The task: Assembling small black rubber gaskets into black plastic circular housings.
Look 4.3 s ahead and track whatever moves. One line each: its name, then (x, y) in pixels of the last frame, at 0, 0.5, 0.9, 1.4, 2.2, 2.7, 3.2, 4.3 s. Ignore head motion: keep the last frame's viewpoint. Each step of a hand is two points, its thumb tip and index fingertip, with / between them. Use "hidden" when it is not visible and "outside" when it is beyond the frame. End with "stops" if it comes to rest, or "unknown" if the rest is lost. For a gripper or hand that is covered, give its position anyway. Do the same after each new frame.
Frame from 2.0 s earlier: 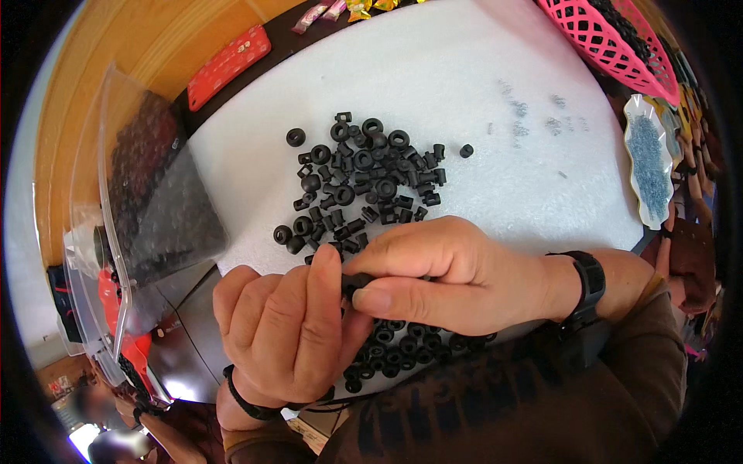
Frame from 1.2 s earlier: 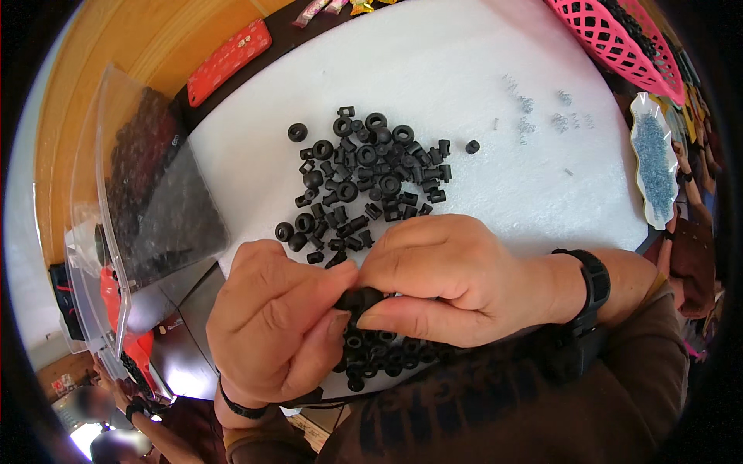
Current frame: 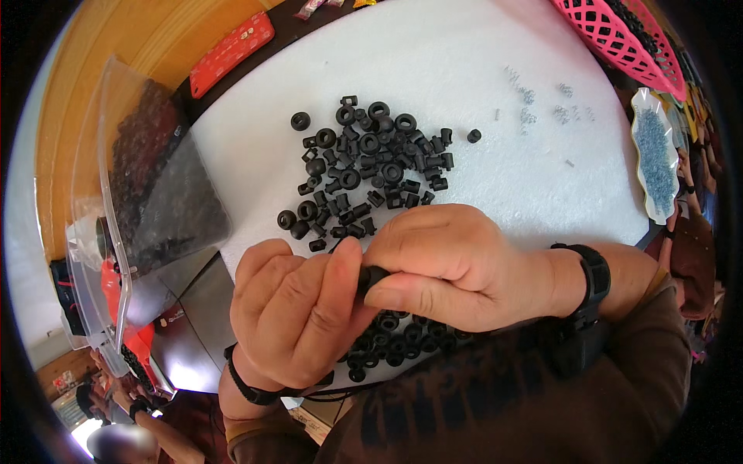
round black plastic housing: (373, 277) (365, 290) (359, 280) (355, 274) hidden hidden hidden hidden
left hand: (370, 282)/(356, 244) (370, 281)/(356, 238) (372, 287)/(351, 232) (351, 279)/(346, 237) (195, 385)/(214, 363) (261, 206)/(268, 195) (389, 134)/(391, 115) outside/(300, 417)
right hand: (379, 295)/(406, 281) (383, 297)/(386, 310) (382, 275)/(388, 302) (378, 278)/(379, 300) unknown

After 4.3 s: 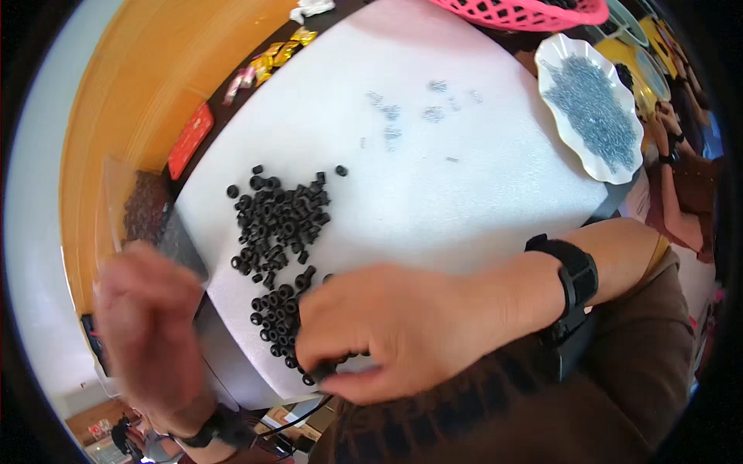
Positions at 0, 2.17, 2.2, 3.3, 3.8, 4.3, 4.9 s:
round black plastic housing: (323, 371) (300, 327) (300, 328) (301, 297) (288, 183) (287, 235) (283, 244)
small black cylindrical insert: hidden hidden hidden (233, 267) (264, 268) (257, 281) (267, 249)
left hand: (127, 304)/(160, 302) (291, 345)/(277, 345) (290, 345)/(277, 344) (293, 337)/(263, 312) (252, 284)/(249, 273) (250, 288)/(243, 271) (252, 261)/(252, 237)
right hand: (340, 384)/(322, 364) (308, 341)/(294, 324) (308, 341)/(295, 322) (309, 313)/(290, 294) (290, 197)/(286, 182) (299, 251)/(274, 231) (294, 259)/(272, 239)

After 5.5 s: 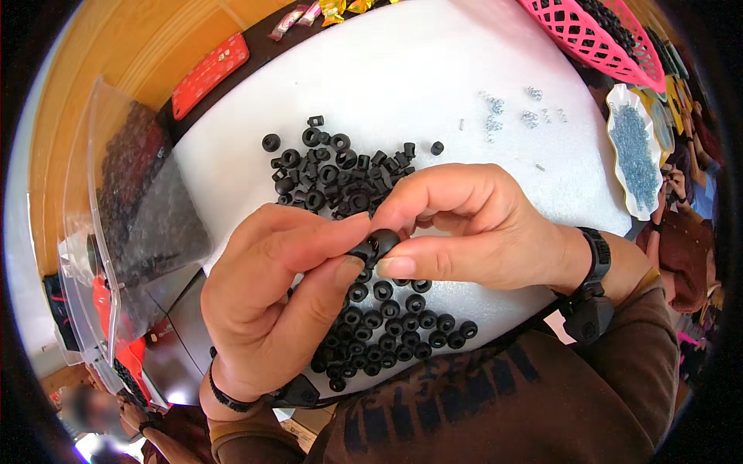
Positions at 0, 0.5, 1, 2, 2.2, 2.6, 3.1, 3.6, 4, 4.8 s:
round black plastic housing: (383, 245) (384, 244) (382, 243) (384, 247) (390, 252) (393, 254) (383, 259) (373, 263) (378, 287) (386, 287)
left hand: (349, 266)/(358, 220) (347, 263)/(351, 220) (344, 263)/(359, 218) (353, 266)/(346, 224) (368, 263)/(345, 222) (368, 267)/(363, 229) (354, 273)/(380, 236) (387, 285)/(343, 264) (400, 289)/(336, 305) (395, 288)/(338, 300)
right hand: (399, 265)/(374, 245) (395, 267)/(376, 247) (390, 264)/(387, 240) (390, 263)/(394, 250) (392, 269)/(391, 269) (397, 278)/(390, 271) (395, 279)/(373, 281) (392, 282)/(370, 285) (390, 303)/(389, 309) (388, 263)/(392, 312)

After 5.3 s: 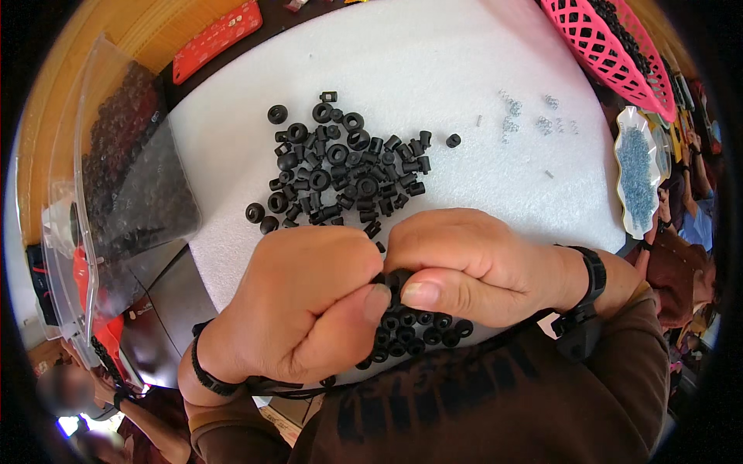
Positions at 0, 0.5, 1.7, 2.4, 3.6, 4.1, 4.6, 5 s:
left hand: (369, 299)/(345, 299) (379, 282)/(353, 290) (395, 278)/(350, 286) (388, 277)/(350, 284) (339, 379)/(305, 386) (419, 152)/(425, 148) (323, 146)/(343, 127) (318, 216)/(349, 193)
right hand: (405, 300)/(404, 289) (409, 293)/(415, 276) (407, 298)/(395, 273) (410, 270)/(411, 276) unknown

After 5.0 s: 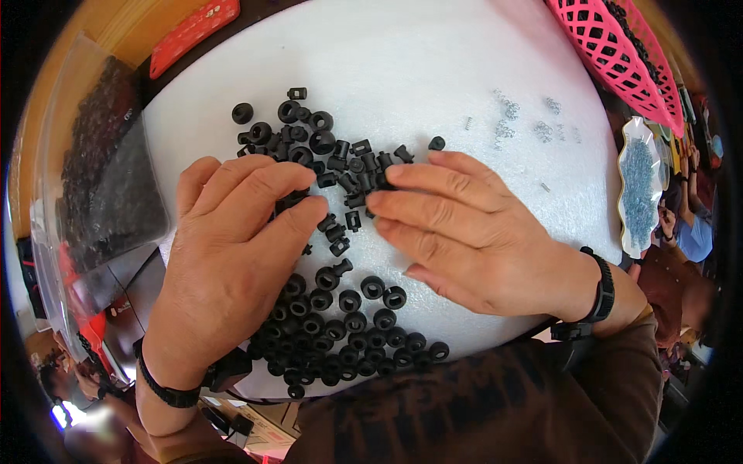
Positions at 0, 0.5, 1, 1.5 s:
round black plastic housing: hidden hidden (459, 304) (494, 295)
left hand: (281, 226)/(313, 203) (287, 231)/(306, 207) (404, 320)/(475, 284) (415, 319)/(464, 278)
right hand: (424, 262)/(392, 226) (445, 282)/(421, 249) (497, 317)/(437, 297) (554, 267)/(483, 317)

